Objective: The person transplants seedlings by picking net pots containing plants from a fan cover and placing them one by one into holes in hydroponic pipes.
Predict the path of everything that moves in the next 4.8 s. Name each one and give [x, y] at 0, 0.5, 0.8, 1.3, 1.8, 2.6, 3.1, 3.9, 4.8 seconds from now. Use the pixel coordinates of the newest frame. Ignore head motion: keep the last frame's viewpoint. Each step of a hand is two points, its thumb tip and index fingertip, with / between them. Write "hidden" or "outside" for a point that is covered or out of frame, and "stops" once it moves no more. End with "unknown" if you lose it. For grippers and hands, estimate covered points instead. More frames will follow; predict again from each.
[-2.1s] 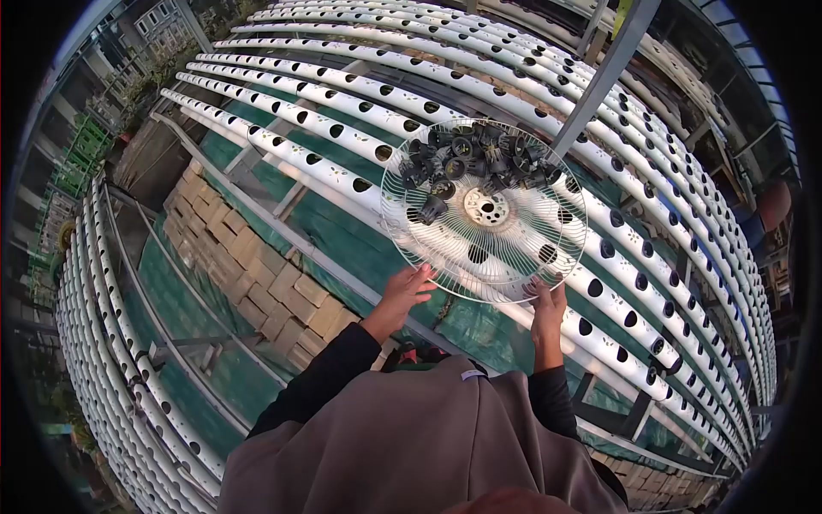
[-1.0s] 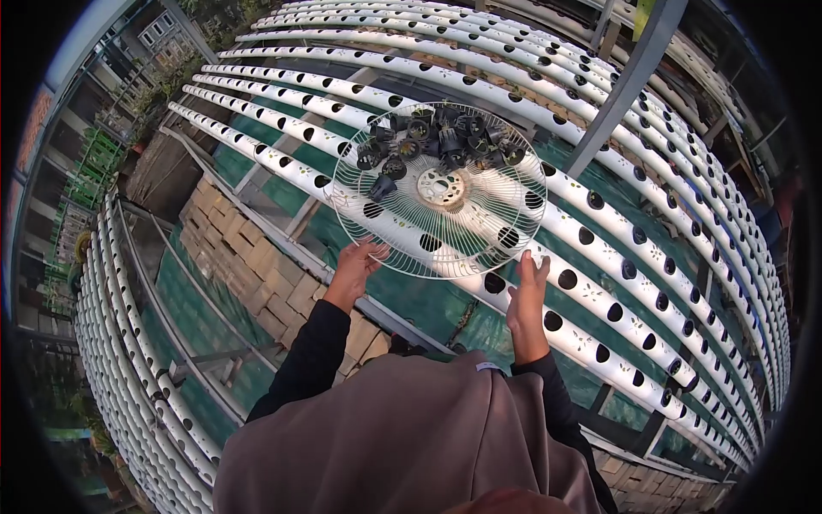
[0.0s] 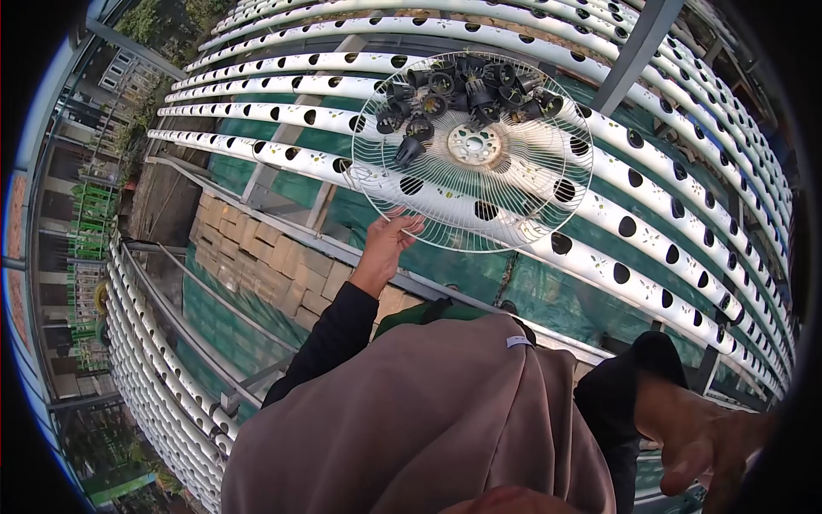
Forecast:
black net pot with seedling: hidden hidden hidden [545, 104] [545, 104] [544, 105] [536, 115] [641, 172] [638, 177]
black net pot with seedling: hidden hidden hidden hidden hidden [495, 96] [506, 96] [522, 100] [589, 128]
right hand: [730, 363]/[713, 377] [702, 379]/[681, 431] [713, 434]/[704, 471] [696, 391]/[734, 409] [548, 130]/[557, 123] [532, 110]/[543, 103] [539, 116]/[542, 116] [643, 176]/[647, 173] [633, 183]/[656, 167]

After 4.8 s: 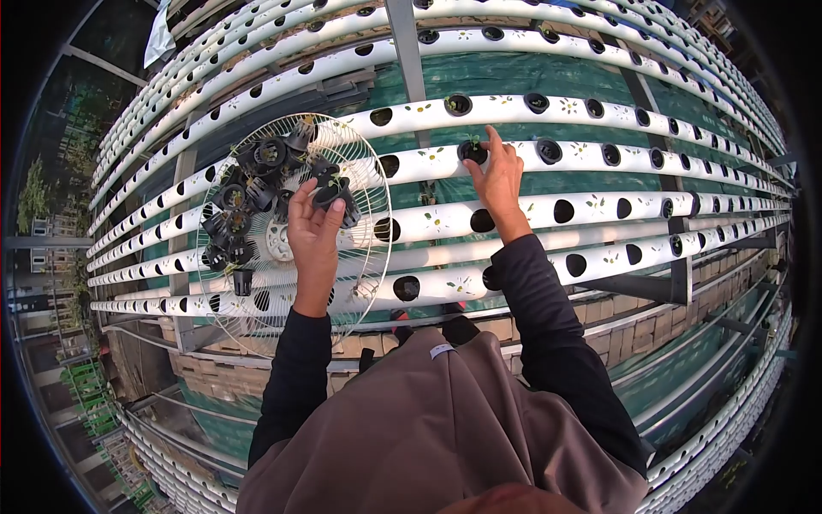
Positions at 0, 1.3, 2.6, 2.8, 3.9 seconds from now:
black net pot with seedling: [330, 193] [575, 210] [564, 211] stops
black net pot with seedling: hidden hidden [271, 217] [280, 209] [455, 236]
black net pot with seedling: hidden hidden [232, 283] [228, 266] [263, 279]
left hand: [338, 200]/[317, 180] [462, 248]/[458, 217] [231, 284]/[216, 276] [230, 264]/[221, 258] [249, 281]/[251, 282]
right hand: [469, 164]/[488, 129] [565, 211]/[583, 201] [289, 221]/[296, 200] [294, 213]/[301, 199] [476, 233]/[475, 222]

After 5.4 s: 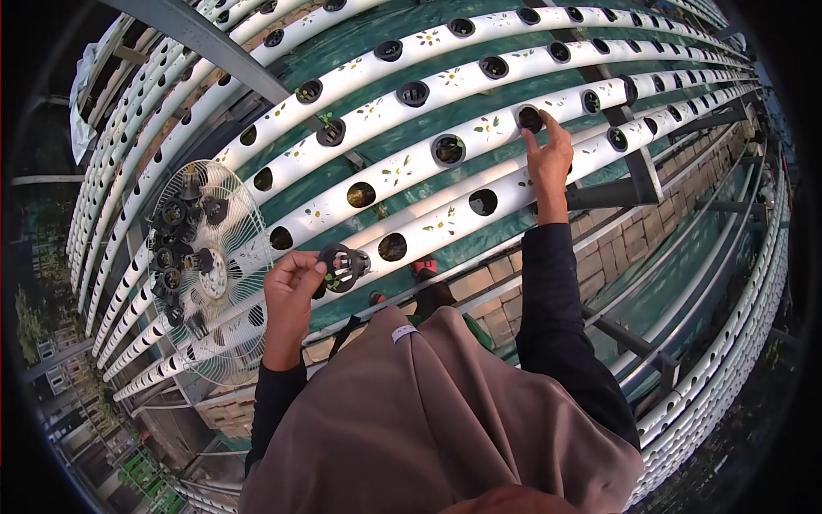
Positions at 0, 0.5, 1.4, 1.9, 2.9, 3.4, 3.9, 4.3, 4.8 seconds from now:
black net pot with seedling: [343, 266] [368, 264] [581, 167] [585, 159] [573, 157] stops
left hand: [320, 266]/[319, 262] [346, 260]/[345, 259] [428, 244]/[428, 240] [433, 229]/[431, 228] [434, 221]/[433, 221] [427, 222]/[427, 223] stops
right hand: [525, 131]/[540, 113] [487, 178]/[492, 164] [559, 170]/[592, 154] [564, 162]/[597, 152] [556, 150]/[577, 141] [502, 120]/[531, 111] [503, 124]/[537, 110] [509, 125]/[544, 106] [527, 128]/[544, 107]

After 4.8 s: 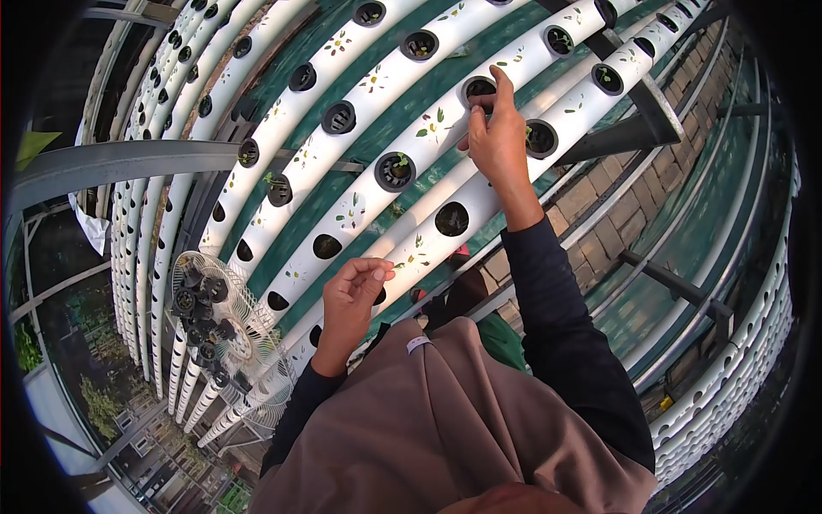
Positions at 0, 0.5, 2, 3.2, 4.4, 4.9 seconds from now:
black net pot with seedling: [225, 329] [225, 329] [225, 329] [224, 332] [237, 375] [292, 273]
left hand: [380, 270]/[384, 266] [381, 271]/[385, 267] [314, 339]/[319, 334] [245, 437]/[247, 432] [251, 390]/[221, 382] [267, 360]/[242, 346]
right hand: [478, 110]/[493, 73] [491, 108]/[506, 68] [470, 117]/[513, 80] [222, 344]/[206, 330] [241, 411]/[212, 372] [286, 310]/[277, 262]

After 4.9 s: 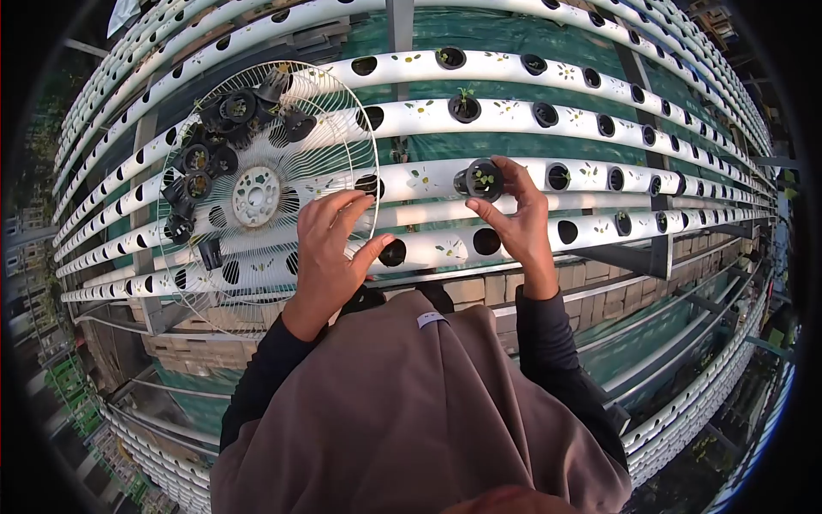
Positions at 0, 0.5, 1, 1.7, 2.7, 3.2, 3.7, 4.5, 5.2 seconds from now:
black net pot with seedling: [297, 125] [297, 125] [297, 125] [297, 125] [344, 183] [577, 230] [574, 231] stops
left hand: [385, 240]/[370, 203] [288, 237]/[268, 216] [199, 258]/[183, 251] [183, 241]/[171, 233] [185, 266]/[171, 262] [186, 263]/[179, 260] [187, 264]/[183, 263] [191, 270]/[188, 270] [190, 275]/[186, 274]
right hand: [466, 205]/[489, 162] [466, 199]/[487, 164] [428, 187]/[450, 152] [309, 169]/[300, 150] [371, 178]/[369, 178] [592, 241]/[591, 241] [589, 237]/[584, 239] [519, 185]/[522, 184] [179, 243]/[175, 237]

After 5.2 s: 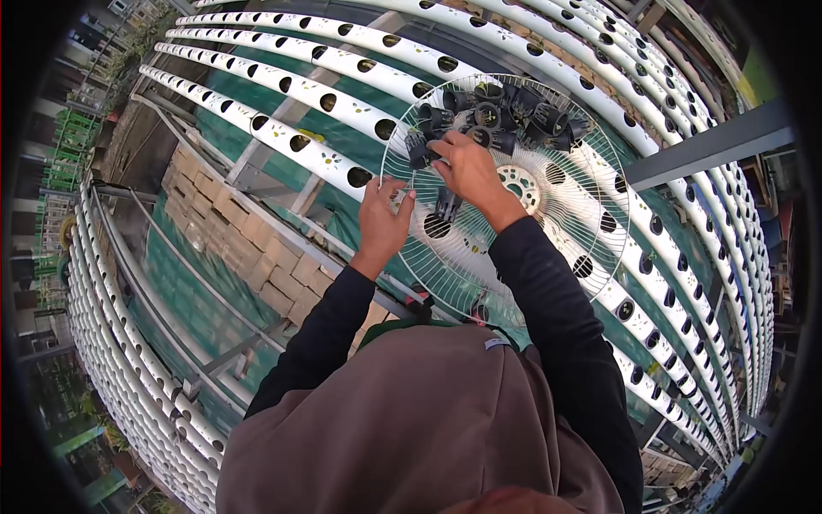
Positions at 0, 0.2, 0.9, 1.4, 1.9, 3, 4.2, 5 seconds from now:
white wire fan cover: [507, 197] [507, 197] [507, 197] [507, 197] [507, 197] [465, 154] [453, 139] [452, 135]
black net pot with seedling: [434, 150] [432, 145] [626, 249] [626, 347] [611, 353] [614, 355] hidden hidden
black net pot with seedling: [577, 128] [577, 128] [577, 128] [577, 128] [577, 128] [577, 128] [472, 57] [598, 77]
left hand: [411, 192]/[402, 185] [410, 192]/[402, 185] [409, 190]/[401, 183] [409, 191]/[400, 184] [412, 196]/[403, 190] [342, 159]/[337, 142] [507, 283]/[517, 258] [516, 272]/[506, 249]
right hand: [438, 160]/[439, 152] [430, 154]/[433, 148] [637, 264]/[635, 262] [633, 350]/[630, 355] [621, 352]/[619, 355] [539, 234]/[545, 220] [473, 65]/[483, 37] [599, 74]/[610, 74]

